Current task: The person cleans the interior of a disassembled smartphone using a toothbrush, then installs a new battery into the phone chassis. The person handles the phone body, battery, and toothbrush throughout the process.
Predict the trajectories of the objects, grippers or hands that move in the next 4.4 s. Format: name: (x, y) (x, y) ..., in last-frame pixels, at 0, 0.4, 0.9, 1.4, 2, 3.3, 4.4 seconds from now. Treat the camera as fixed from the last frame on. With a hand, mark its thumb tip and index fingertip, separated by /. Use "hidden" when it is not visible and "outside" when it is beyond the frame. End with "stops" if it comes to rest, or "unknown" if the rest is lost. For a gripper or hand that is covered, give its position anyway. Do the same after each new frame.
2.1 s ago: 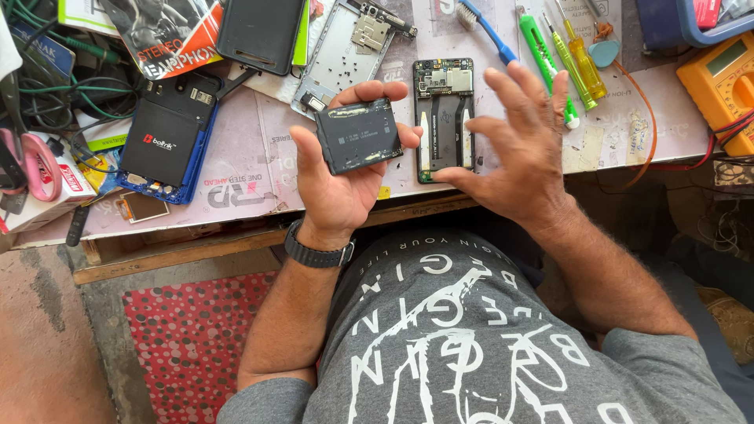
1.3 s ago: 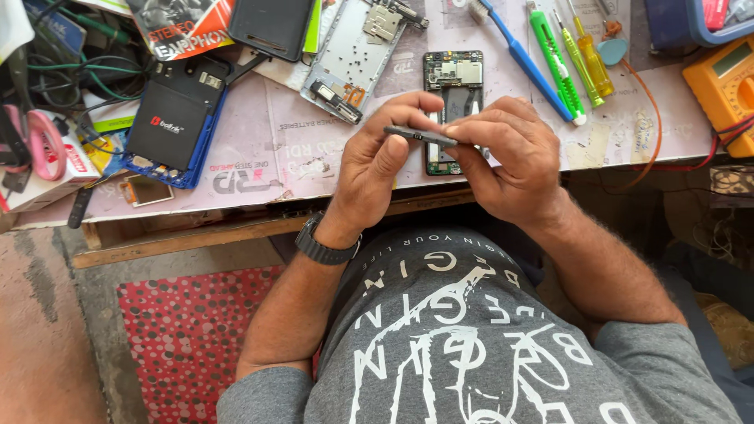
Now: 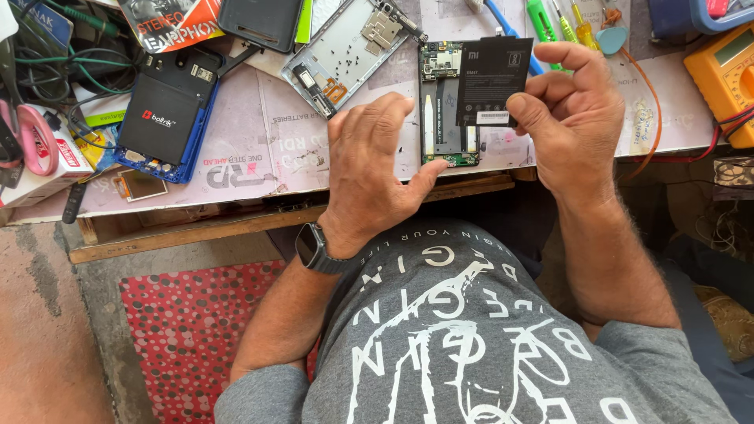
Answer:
black phone battery: (494, 82) (479, 95) (472, 100) (457, 110) (453, 106) (462, 100) (462, 107)
left hand: (445, 166)/(409, 98) (443, 176)/(416, 101) (441, 167)/(420, 101) (441, 169)/(424, 104) (441, 168)/(429, 127) (437, 175)/(440, 125) (437, 182)/(433, 143)
right hand: (507, 97)/(538, 61) (496, 109)/(521, 74) (493, 109)/(510, 73) (477, 117)/(488, 84) (461, 126)/(483, 81) (440, 116)/(486, 82) (445, 139)/(485, 87)

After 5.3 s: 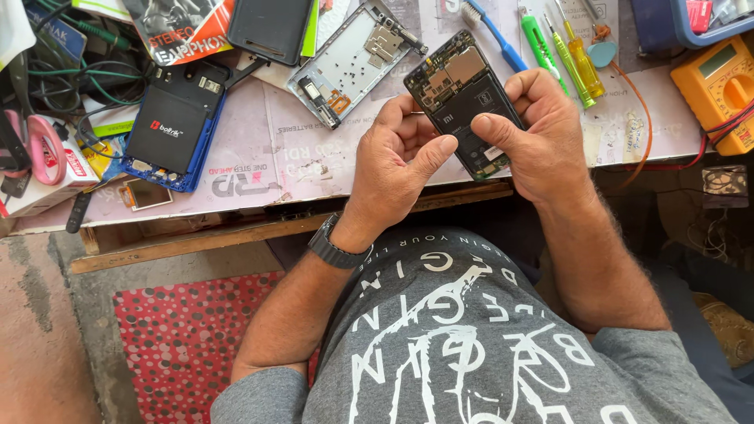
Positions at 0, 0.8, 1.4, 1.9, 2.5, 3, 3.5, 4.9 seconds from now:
black phone battery: (477, 122) (466, 138) (459, 140) (465, 137) (460, 151) stops
opened smartphone chassis with exposed circuit board: (468, 106) (462, 120) (456, 127) (462, 122) (457, 134) stops
left hand: (451, 140)/(431, 95) (451, 147)/(439, 105) (453, 151)/(442, 109) (460, 154)/(447, 108) (450, 146)/(443, 115) (451, 147)/(443, 118) (449, 147)/(439, 119) (446, 147)/(434, 115)
right hand: (481, 119)/(503, 95) (480, 156)/(472, 128) (465, 170)/(464, 134) (475, 150)/(473, 129) (473, 153)/(468, 142) (471, 152)/(470, 143) (468, 155)/(468, 146) (462, 152)/(462, 141)

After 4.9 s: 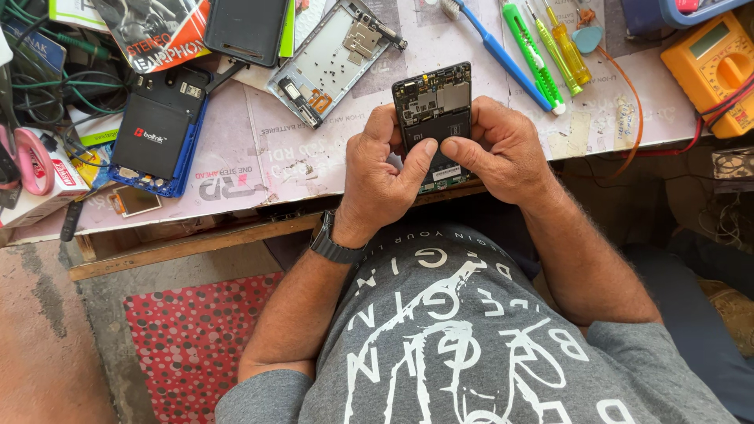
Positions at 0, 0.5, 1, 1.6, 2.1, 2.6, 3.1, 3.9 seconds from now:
left hand: (429, 141)/(416, 109) (431, 140)/(417, 110) (428, 140)/(419, 108) (420, 134)/(420, 126) (422, 139)/(416, 125) (426, 145)/(419, 115) (428, 144)/(416, 115) (438, 143)/(421, 111)

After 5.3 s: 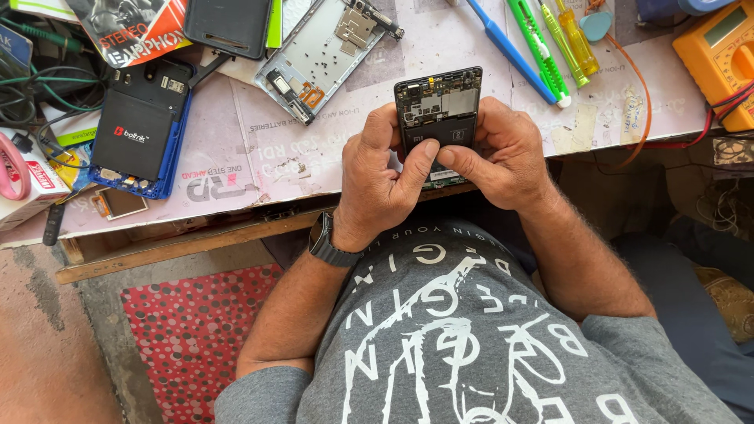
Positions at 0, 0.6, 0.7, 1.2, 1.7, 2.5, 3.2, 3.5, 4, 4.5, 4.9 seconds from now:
black phone battery: (441, 146) (438, 146) (439, 146) (441, 145) (432, 147) (435, 123) (429, 126) (428, 127) (413, 129) (424, 131) (429, 133)
opened smartphone chassis with exposed circuit board: (439, 130) (437, 129) (439, 130) (440, 129) (426, 131) (431, 106) (425, 109) (423, 109) (411, 110) (418, 114) (423, 113)
left hand: (432, 141)/(416, 108) (431, 141)/(413, 107) (431, 141)/(413, 106) (432, 142)/(414, 106) (425, 139)/(415, 108) (396, 132)/(413, 77) (418, 131)/(412, 80) (415, 130)/(409, 83) (394, 115)/(406, 83) (399, 120)/(402, 88) (414, 106)/(407, 82)
right hand: (444, 153)/(448, 131) (440, 153)/(444, 128) (440, 154)/(443, 126) (443, 156)/(447, 132) (451, 157)/(443, 125) (468, 111)/(450, 88) (460, 123)/(449, 95) (457, 123)/(451, 97) (445, 130)/(443, 105) (441, 119)/(440, 88) (432, 104)/(438, 84)

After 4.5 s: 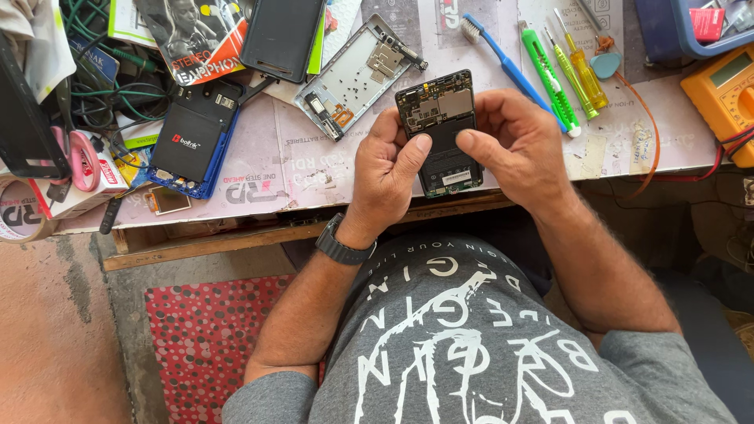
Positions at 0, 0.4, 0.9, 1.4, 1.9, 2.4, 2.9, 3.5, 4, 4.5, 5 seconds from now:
black phone battery: (447, 150) (451, 151) (453, 153) (454, 159) (455, 162) (458, 162) (460, 142) (451, 142) (454, 147) stops
opened smartphone chassis with exposed circuit board: (442, 134) (446, 134) (451, 136) (450, 142) (450, 143) (453, 142) (457, 122) (451, 131) stops
left hand: (424, 138)/(428, 111) (438, 127)/(433, 105) (442, 129)/(440, 110) (442, 130)/(432, 102) (444, 131)/(430, 105) (446, 124)/(431, 102) (447, 107)/(432, 62) (433, 115)/(432, 79) (440, 127)/(433, 72) (441, 126)/(432, 73) (443, 123)/(433, 79)
right hand: (463, 140)/(463, 112) (455, 126)/(461, 108) (457, 122)/(465, 118) (451, 126)/(463, 122) (461, 130)/(466, 123) (459, 123)/(466, 117) (468, 109)/(468, 86) (463, 126)/(458, 106) (462, 128)/(456, 105) (460, 129)/(456, 107) (463, 134)/(455, 107)

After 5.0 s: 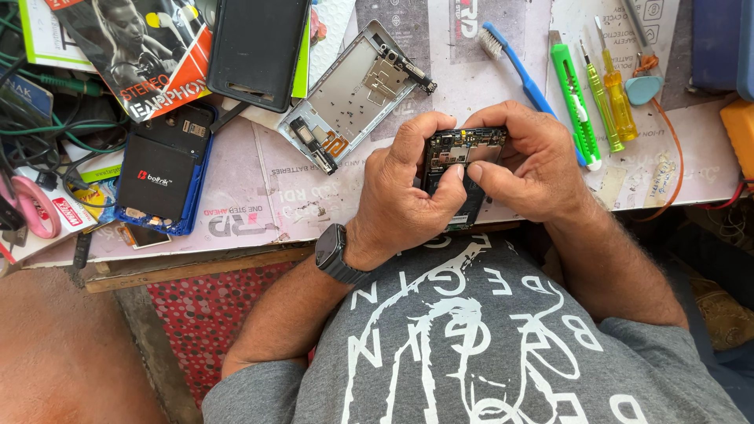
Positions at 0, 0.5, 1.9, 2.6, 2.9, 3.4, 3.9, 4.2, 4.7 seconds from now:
left hand: (455, 166)/(447, 118) (455, 168)/(445, 135) (450, 161)/(454, 122) (452, 168)/(453, 121) (452, 170)/(454, 125) stops

